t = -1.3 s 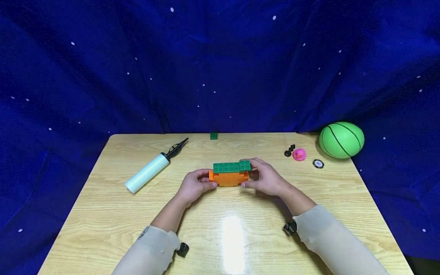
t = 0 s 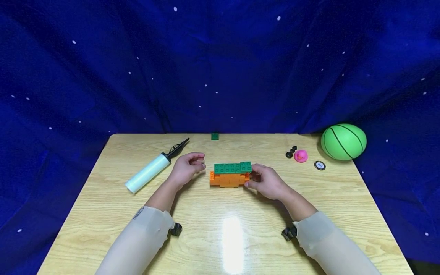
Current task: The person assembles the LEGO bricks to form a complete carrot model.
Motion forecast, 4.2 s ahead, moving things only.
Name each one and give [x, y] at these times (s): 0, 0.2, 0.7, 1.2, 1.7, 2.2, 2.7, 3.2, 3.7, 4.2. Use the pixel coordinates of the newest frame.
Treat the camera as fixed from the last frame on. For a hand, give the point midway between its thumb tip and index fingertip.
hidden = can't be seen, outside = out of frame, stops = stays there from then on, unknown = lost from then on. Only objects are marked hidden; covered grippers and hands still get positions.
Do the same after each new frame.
small green LEGO brick: [214, 137] [214, 137] [214, 137] [214, 137] [216, 142] [216, 152] [215, 152] [216, 153] [212, 156] [210, 160]
left hand: [208, 160] [210, 154] [213, 145] [216, 140] [218, 145] [218, 153] [220, 151] [221, 152] [217, 155] [216, 160]

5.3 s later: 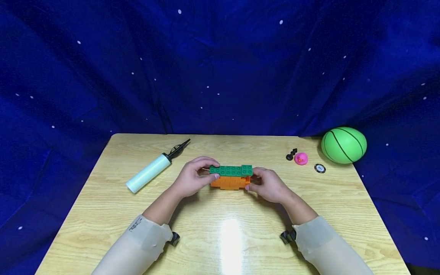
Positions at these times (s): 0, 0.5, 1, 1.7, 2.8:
left hand: [221, 170] [221, 170] [222, 171] [219, 169] [215, 177]

